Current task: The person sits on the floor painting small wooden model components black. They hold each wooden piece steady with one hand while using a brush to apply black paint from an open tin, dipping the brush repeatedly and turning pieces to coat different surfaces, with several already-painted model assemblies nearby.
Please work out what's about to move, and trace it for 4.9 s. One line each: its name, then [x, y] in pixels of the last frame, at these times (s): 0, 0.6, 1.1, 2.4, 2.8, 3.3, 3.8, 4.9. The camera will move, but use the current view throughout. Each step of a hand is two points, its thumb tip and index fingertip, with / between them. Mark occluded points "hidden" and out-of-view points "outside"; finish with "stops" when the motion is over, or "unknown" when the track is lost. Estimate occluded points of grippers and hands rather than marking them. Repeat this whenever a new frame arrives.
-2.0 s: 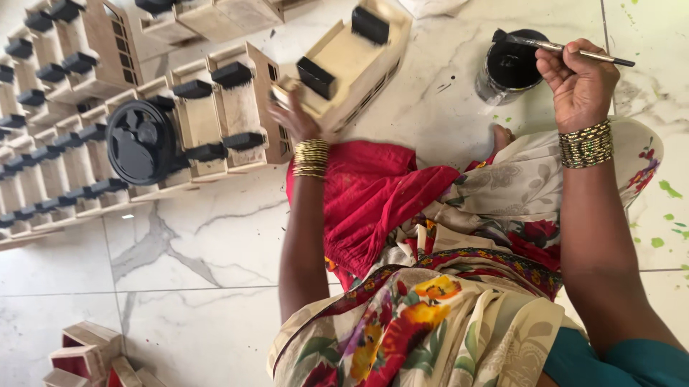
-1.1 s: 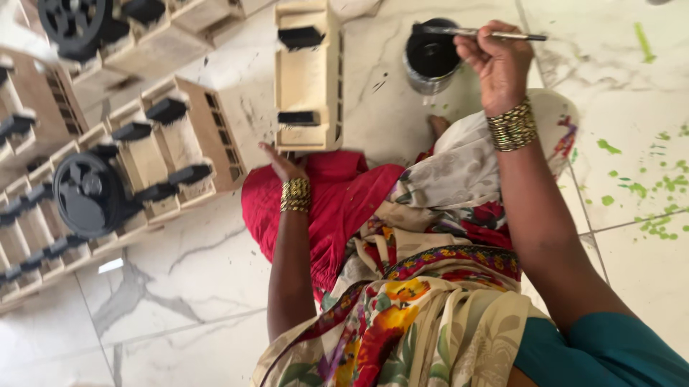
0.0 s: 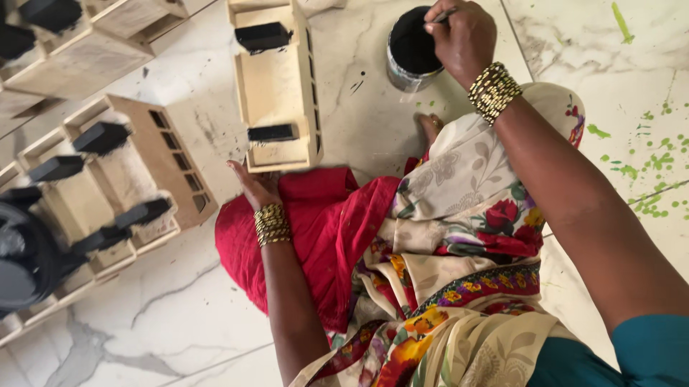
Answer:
wooden toy bus with black blocks: [276, 86] [277, 90] [283, 98] [283, 115] [283, 113] [283, 114] [282, 114] [285, 119]
paintbrush: [441, 17] [453, 24] [514, 43] [364, 122] [362, 114] [354, 117] [352, 108] [358, 116]
left hand: [222, 158]/[246, 146] [226, 164]/[229, 159] [239, 152]/[242, 144] [241, 162]/[233, 153] [244, 163]/[233, 152] [251, 161]/[232, 148] [241, 163]/[235, 155] [243, 164]/[232, 150]
right hand: [431, 25]/[433, 22] [490, 16]/[484, 15] [475, 39]/[467, 37] [356, 122]/[358, 120] [352, 115]/[354, 112] [344, 116]/[348, 114] [344, 106]/[347, 104] [354, 113]/[358, 109]

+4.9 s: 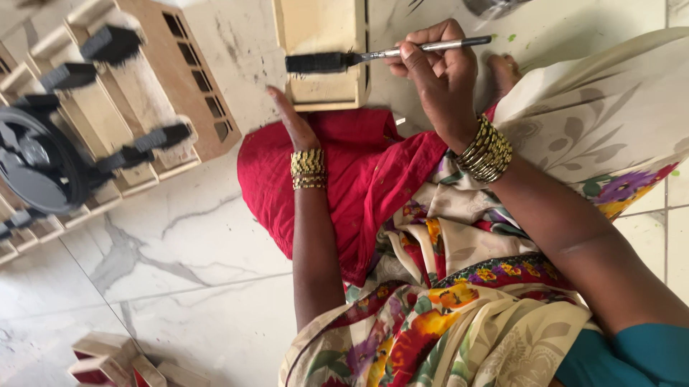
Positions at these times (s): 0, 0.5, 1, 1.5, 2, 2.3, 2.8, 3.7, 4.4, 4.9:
wooden toy bus with black blocks: [321, 38] [350, 75] [331, 48] [327, 44] [335, 49] [336, 49] [349, 34] [341, 43] [335, 22] [339, 12]
paintbrush: [415, 48] [402, 42] [389, 35] [376, 28] [374, 73] [346, 123] [380, 75] [352, 49] outside outside
left hand: [270, 90]/[258, 71] [290, 72]/[291, 51] [317, 72]/[324, 65] [266, 77]/[273, 63] [258, 92]/[262, 75] [259, 94]/[263, 76] [265, 90]/[272, 75] [258, 100]/[268, 82] [254, 86]/[259, 65] [261, 75]/[267, 59]
right hand: [410, 45]/[416, 39] [486, 4]/[512, 16] outside [362, 33]/[364, 28] [364, 75]/[368, 75] [345, 134]/[339, 124] [378, 80]/[370, 83] [334, 55]/[339, 48] outside outside

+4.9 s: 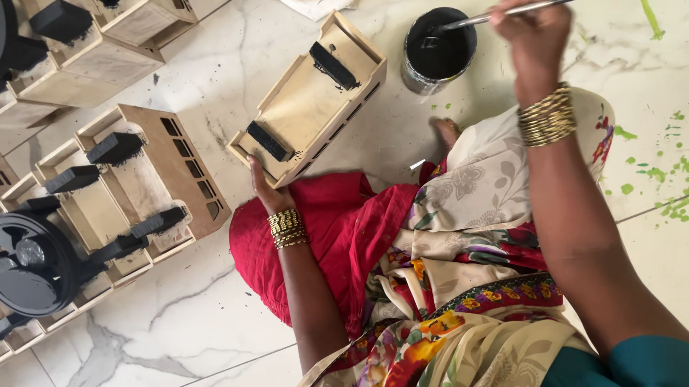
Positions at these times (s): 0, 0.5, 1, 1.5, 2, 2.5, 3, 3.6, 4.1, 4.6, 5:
wooden toy bus with black blocks: [309, 102] [324, 103] [326, 121] [330, 123] [329, 120] [330, 119] [327, 119] [318, 114] [314, 113] [317, 107] [318, 107]
paintbrush: [497, 15] [394, 29] [317, 97] [318, 100] [320, 96] [321, 111] [329, 107] [436, 23] [438, 41] [473, 17] [474, 16]
left hand: [246, 158]/[251, 144] [255, 152]/[261, 140] [252, 172]/[255, 157] [250, 178]/[257, 161] [252, 177]/[260, 160] [252, 177]/[261, 158] [251, 173]/[260, 155] [275, 166]/[243, 152] [239, 165]/[242, 149] [242, 160]/[247, 145] [242, 156]/[247, 143]
right hand: [487, 12]/[491, 10] [448, 17]/[437, 13] [309, 105]/[315, 101] [307, 106]/[313, 100] [309, 108]/[314, 102] [313, 118]/[317, 113] [317, 116]/[323, 111] [447, 24]/[445, 19] [437, 42]/[437, 46] [504, 5]/outside [501, 5]/outside

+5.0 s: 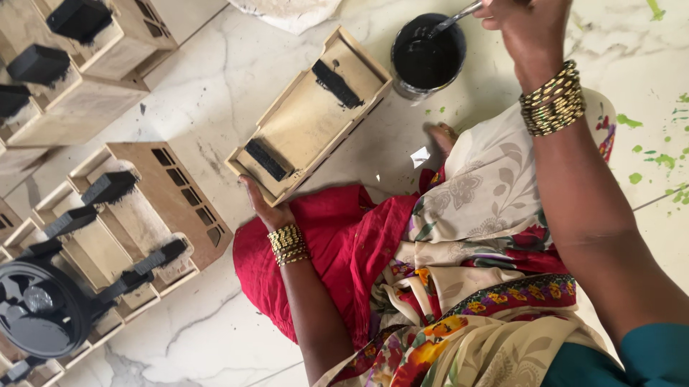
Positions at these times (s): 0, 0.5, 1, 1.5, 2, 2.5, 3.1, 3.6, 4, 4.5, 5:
wooden toy bus with black blocks: [310, 118] [334, 122] [330, 137] [329, 142] [329, 143] [329, 144] [327, 140] stops
paintbrush: [463, 14] [373, 61] [323, 119] [323, 128] [323, 134] [323, 132] [335, 136] [324, 146] [337, 141] [331, 131] [337, 137]
left hand: [238, 178]/[242, 162] [255, 176]/[259, 160] [247, 194]/[255, 174] [245, 199]/[253, 178] stops
right hand: [490, 1]/outside [448, 31]/[437, 40] [312, 124]/[316, 117] [311, 134]/[317, 130] [311, 140]/[318, 134] [314, 139]/[321, 131] [320, 142]/[328, 135] [313, 153]/[323, 147] [323, 148]/[330, 142] [318, 136]/[327, 127] [325, 143]/[332, 136]

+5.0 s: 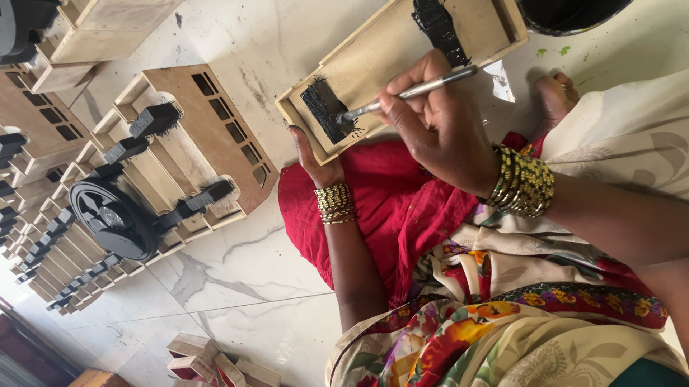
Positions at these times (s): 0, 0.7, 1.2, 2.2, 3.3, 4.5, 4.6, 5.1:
paintbrush: [407, 95] [401, 91] [404, 111] [383, 71] [388, 77] [400, 74] [395, 86] [397, 105]
right hand: [390, 101]/[400, 93] [382, 99]/[392, 88] [385, 118]/[396, 110] [364, 78]/[374, 69] [370, 81]/[382, 72] [387, 81]/[399, 71] [380, 89]/[389, 85] [383, 114]/[392, 101]

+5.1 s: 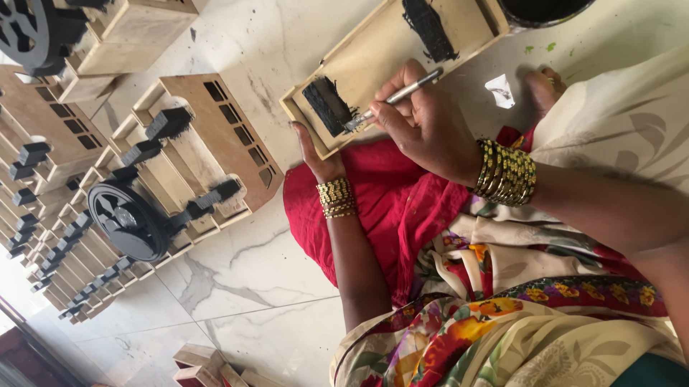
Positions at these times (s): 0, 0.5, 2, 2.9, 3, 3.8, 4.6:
wooden toy bus with black blocks: [388, 62] [381, 59] [377, 56] [392, 63] [373, 69] [346, 68] [330, 66]
paintbrush: [393, 100] [388, 96] hidden outside outside hidden outside
left hand: [293, 130]/[301, 106] [290, 125]/[299, 101] outside outside outside [295, 79]/[264, 53] [346, 52]/outside
right hand: [380, 108]/[388, 96] [374, 103]/[383, 93] outside outside outside outside outside

